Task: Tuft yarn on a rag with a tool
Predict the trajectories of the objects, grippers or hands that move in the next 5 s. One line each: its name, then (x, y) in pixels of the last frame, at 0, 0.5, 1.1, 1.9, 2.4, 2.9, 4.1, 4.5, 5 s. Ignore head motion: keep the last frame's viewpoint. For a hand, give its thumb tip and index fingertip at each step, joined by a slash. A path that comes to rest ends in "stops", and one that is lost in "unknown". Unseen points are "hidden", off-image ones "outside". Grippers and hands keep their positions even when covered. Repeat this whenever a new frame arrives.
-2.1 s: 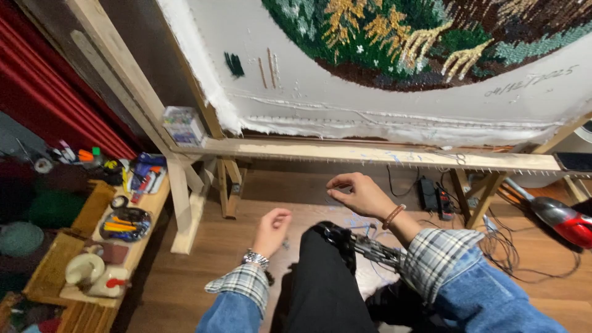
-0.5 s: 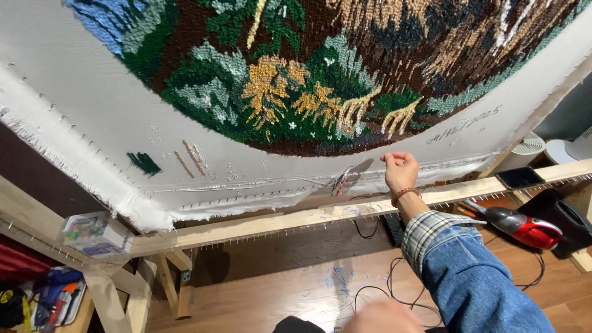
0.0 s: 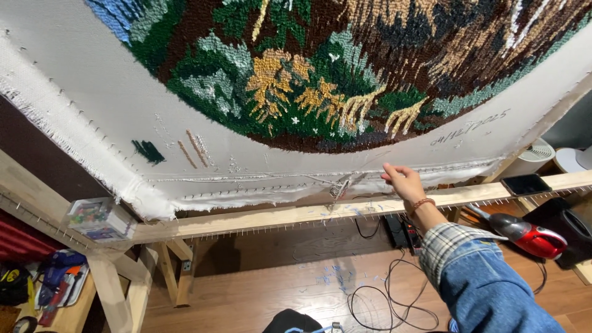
silver and blue tufting gun: (324, 329) (324, 329) (324, 329) outside outside outside hidden hidden hidden
right hand: (381, 165)/(388, 169) (410, 207)/(407, 210) (417, 303)/(401, 285) outside/(399, 315) (514, 298)/(501, 249) (545, 324)/(549, 293) outside outside outside

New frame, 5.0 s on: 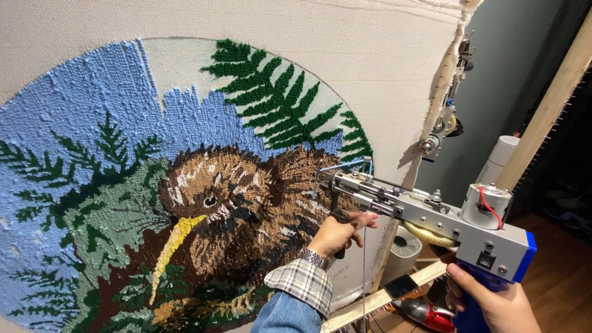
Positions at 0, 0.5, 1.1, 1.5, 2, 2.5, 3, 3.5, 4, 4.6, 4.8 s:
silver and blue tufting gun: (433, 220) (439, 218) (442, 224) (437, 217) (424, 212) (421, 211) (394, 206) (407, 203) (446, 217) (477, 230) (475, 236)
left hand: (371, 215)/(376, 218) (377, 219)/(381, 221) (377, 220)/(381, 222) (371, 203)/(375, 207) (362, 200)/(356, 197) (363, 197)/(361, 201) (345, 188)/(345, 195) (330, 180)/(314, 200) (357, 187)/(344, 198) (382, 203)/(368, 203) (394, 219)/(396, 205)
right hand: (449, 267)/(454, 269) (457, 266)/(462, 266) (461, 270)/(463, 271) (449, 263)/(455, 262) (433, 261)/(442, 259) (427, 261)/(433, 260) (384, 255)/(370, 244) (387, 245)/(376, 233) (423, 269)/(416, 258) (458, 295)/(441, 271) (464, 308)/(443, 282)

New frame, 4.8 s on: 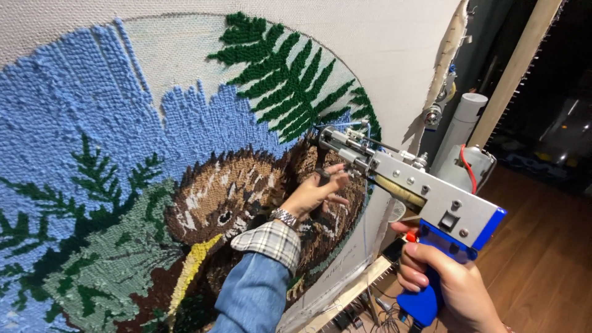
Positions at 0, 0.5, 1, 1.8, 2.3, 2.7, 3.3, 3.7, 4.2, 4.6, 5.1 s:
silver and blue tufting gun: (412, 180) (417, 193) (382, 196) (201, 221) (197, 239) (212, 236) (217, 247) (218, 258) (250, 237) (343, 225) (383, 216)
left hand: (343, 180)/(345, 166) (364, 193)/(368, 196) (322, 206)/(331, 209) (168, 269)/(179, 258) (159, 272)/(168, 276) (168, 265)/(180, 272) (173, 274)/(185, 278) (172, 282)/(179, 288) (205, 264)/(212, 266) (274, 232)/(279, 236) (316, 223)/(322, 218)
right hand: (408, 244)/(389, 226) (426, 257)/(428, 260) (408, 240)/(414, 240) (245, 162)/(240, 161) (230, 140)/(231, 137) (247, 147)/(249, 148) (251, 139)/(251, 137) (253, 148)/(254, 153) (328, 236)/(286, 234) (373, 263)/(369, 236) (409, 261)/(411, 252)

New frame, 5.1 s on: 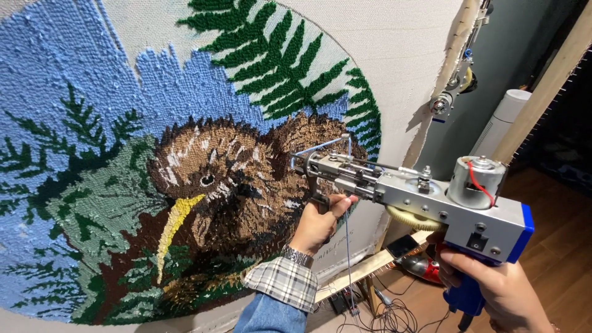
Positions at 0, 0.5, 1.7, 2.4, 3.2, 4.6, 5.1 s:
silver and blue tufting gun: (421, 203) (418, 178) (392, 162) (396, 163) (393, 164) (426, 173) (463, 195)
left hand: (347, 201)/(353, 198) (343, 184)/(348, 176) (335, 160)/(338, 157) (314, 160)/(306, 174) (310, 160)/(303, 177) (346, 169)/(343, 175) (398, 188)/(400, 194)
right hand: (444, 253)/(448, 246) (425, 236)/(424, 233) (391, 225)/(389, 217) (393, 223)/(381, 212) (386, 228)/(379, 216) (427, 240)/(408, 219) (476, 269)/(493, 295)

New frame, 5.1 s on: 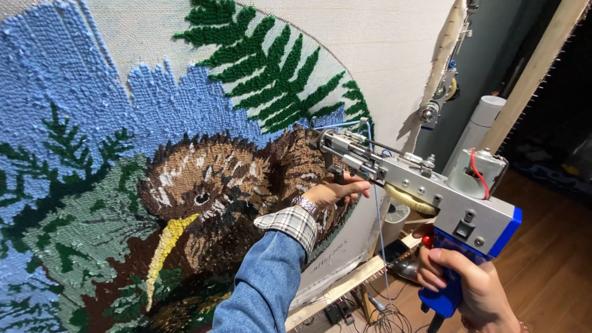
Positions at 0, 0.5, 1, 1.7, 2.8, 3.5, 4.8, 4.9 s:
silver and blue tufting gun: (421, 187) (426, 189) (410, 200) (266, 201) (243, 227) (241, 234) (315, 197) (323, 198)
left hand: (368, 184)/(371, 190) (371, 183)/(362, 180) (354, 201)/(358, 206) (220, 223)/(223, 229) (194, 252)/(200, 252) (194, 253)/(200, 261) (255, 226)/(260, 216) (266, 222)/(271, 213)
right hand: (431, 249)/(446, 270) (438, 249)/(440, 257) (434, 259)/(425, 250) (355, 150)/(317, 152) (290, 132)/(289, 126) (283, 126)/(282, 126) (339, 237)/(344, 237) (349, 235)/(356, 238)

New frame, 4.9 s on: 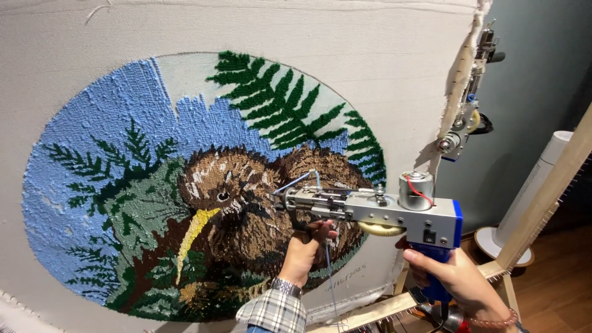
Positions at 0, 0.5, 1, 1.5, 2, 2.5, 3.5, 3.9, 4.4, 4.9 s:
silver and blue tufting gun: (381, 215) (391, 212) (405, 217) (423, 215) (428, 217) (432, 228) (463, 223) stops
left hand: (324, 230)/(329, 222) (340, 231)/(340, 229) (345, 234)/(348, 231) (359, 234)/(362, 229) (366, 228)/(371, 221) (371, 226)/(373, 221) (410, 209)/(406, 205) (406, 209)/(404, 210) (406, 215)/(404, 216) (407, 215)/(405, 211)
right hand: (404, 253)/(412, 257) (415, 257)/(420, 260) (428, 263)/(434, 267) (448, 267)/(448, 269) (459, 279)/(453, 276) (450, 278)/(461, 281) (471, 270)/(498, 249) stops

